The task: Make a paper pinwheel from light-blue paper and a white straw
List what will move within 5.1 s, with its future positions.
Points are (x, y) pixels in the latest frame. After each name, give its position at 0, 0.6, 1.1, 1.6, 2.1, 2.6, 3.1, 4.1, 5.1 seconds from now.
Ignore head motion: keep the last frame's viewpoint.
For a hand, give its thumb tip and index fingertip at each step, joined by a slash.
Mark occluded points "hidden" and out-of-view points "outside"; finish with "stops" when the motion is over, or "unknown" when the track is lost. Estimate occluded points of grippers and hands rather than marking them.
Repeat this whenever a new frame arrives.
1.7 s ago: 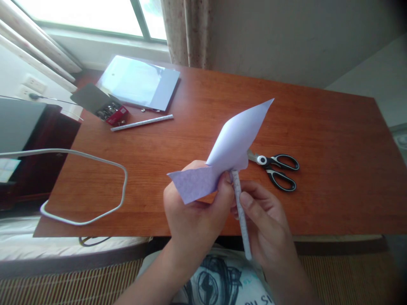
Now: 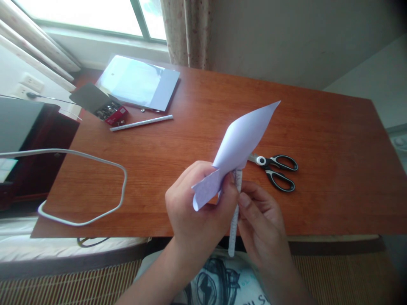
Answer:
white straw handle: (235, 214) (235, 209) (235, 212) (234, 212) (235, 210) (237, 208) (236, 212) (235, 215) (243, 183)
left hand: (228, 178)/(226, 186) (230, 179)/(228, 185) (231, 178)/(228, 186) (231, 178)/(228, 186) (231, 178)/(228, 186) (232, 179)/(229, 186) (233, 178)/(230, 188) (234, 179)/(230, 189) (234, 180)/(231, 195)
right hand: (240, 194)/(233, 189) (236, 197)/(235, 189) (239, 196)/(234, 188) (239, 196)/(234, 188) (237, 196)/(235, 187) (238, 196)/(239, 187) (240, 197)/(236, 187) (239, 197)/(233, 191) (232, 196)/(236, 192)

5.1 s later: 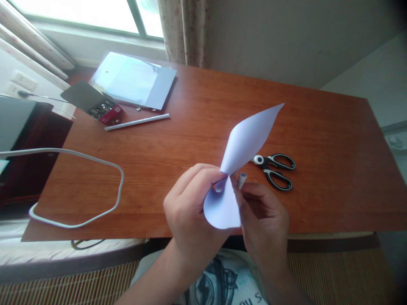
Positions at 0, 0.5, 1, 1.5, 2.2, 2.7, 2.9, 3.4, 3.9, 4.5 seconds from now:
light-blue paper pinwheel: (230, 170) (227, 166) (224, 165) (225, 165) (229, 166) (224, 166) (224, 167) (229, 176) (227, 177) (229, 185)
white straw handle: (241, 183) (237, 195) (236, 185) (237, 192) (235, 199) (235, 183) (235, 184) (242, 187) stops
left hand: (232, 180)/(229, 195) (228, 179)/(226, 190) (225, 179)/(225, 190) (225, 179)/(226, 182) (227, 176)/(226, 187) (223, 179)/(223, 194) (224, 179)/(224, 190) (229, 186)/(229, 195) (228, 189)/(228, 197) (229, 194)/(233, 195)
right hand: (230, 196)/(234, 192) (235, 196)/(231, 191) (237, 193)/(230, 187) (237, 190)/(230, 187) (235, 190)/(228, 187) (236, 189)/(230, 186) (237, 190)/(230, 187) (244, 193)/(244, 185) (239, 193)/(238, 186) (242, 196)/(245, 188)

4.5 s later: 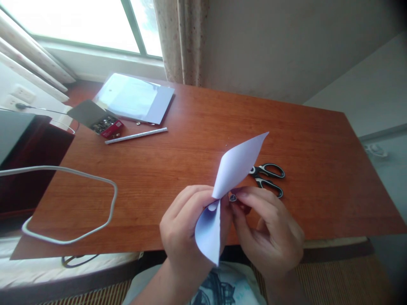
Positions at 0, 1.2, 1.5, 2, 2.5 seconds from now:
light-blue paper pinwheel: (222, 194) (224, 200) (222, 196) (216, 180) (235, 169)
white straw handle: (233, 198) (235, 199) (233, 196) (228, 188) (238, 216)
left hand: (222, 203)/(225, 204) (225, 206)/(230, 214) (223, 205)/(229, 211) (221, 192)/(222, 190) (205, 197)/(213, 180)
right hand: (234, 205)/(235, 197) (238, 205)/(236, 198) (236, 203)/(232, 197) (232, 195)/(228, 189) (232, 185)/(231, 180)

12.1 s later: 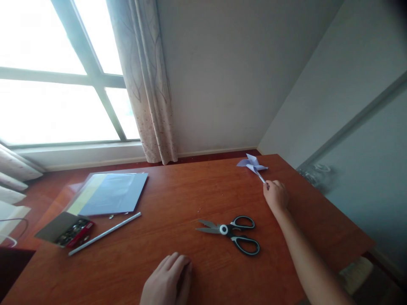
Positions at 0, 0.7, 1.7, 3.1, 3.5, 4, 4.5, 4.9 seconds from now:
light-blue square paper sheet: hidden hidden hidden (123, 187) (125, 187) (124, 188) (126, 187) (131, 184)
left hand: (187, 265)/(191, 272) (187, 266)/(191, 273) (185, 274)/(192, 278) (143, 193)/(136, 194) (141, 190)/(135, 193) (139, 190)/(133, 194) (141, 190)/(137, 192) (139, 186)/(139, 180)

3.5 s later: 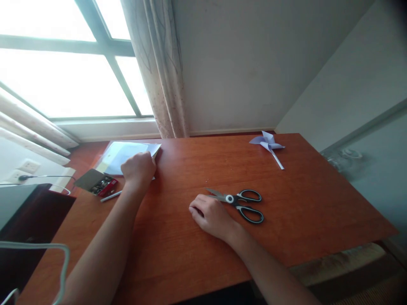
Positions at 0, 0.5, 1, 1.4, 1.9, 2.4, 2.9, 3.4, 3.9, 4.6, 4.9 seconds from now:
light-blue square paper sheet: (137, 153) (137, 154) (139, 154) (143, 152) (171, 153) (186, 212) (183, 216) (184, 216) (189, 221) (193, 239) (194, 260)
left hand: (151, 158)/(147, 160) (150, 157)/(146, 161) (151, 157)/(149, 160) (149, 153)/(150, 149) (176, 159)/(177, 160) (193, 244)/(198, 236) (185, 243)/(190, 229) (185, 244)/(192, 231) (185, 247)/(194, 238) (182, 249)/(192, 236) (179, 249)/(191, 245)
right hand: (192, 209)/(191, 215) (192, 209)/(191, 215) (192, 209)/(192, 215) (192, 209)/(191, 215) (193, 199)/(191, 195) (208, 195)/(203, 191) (224, 208)/(218, 199) (239, 199)/(235, 190) (239, 204)/(234, 196) (200, 301)/(196, 257) (213, 290)/(203, 276)

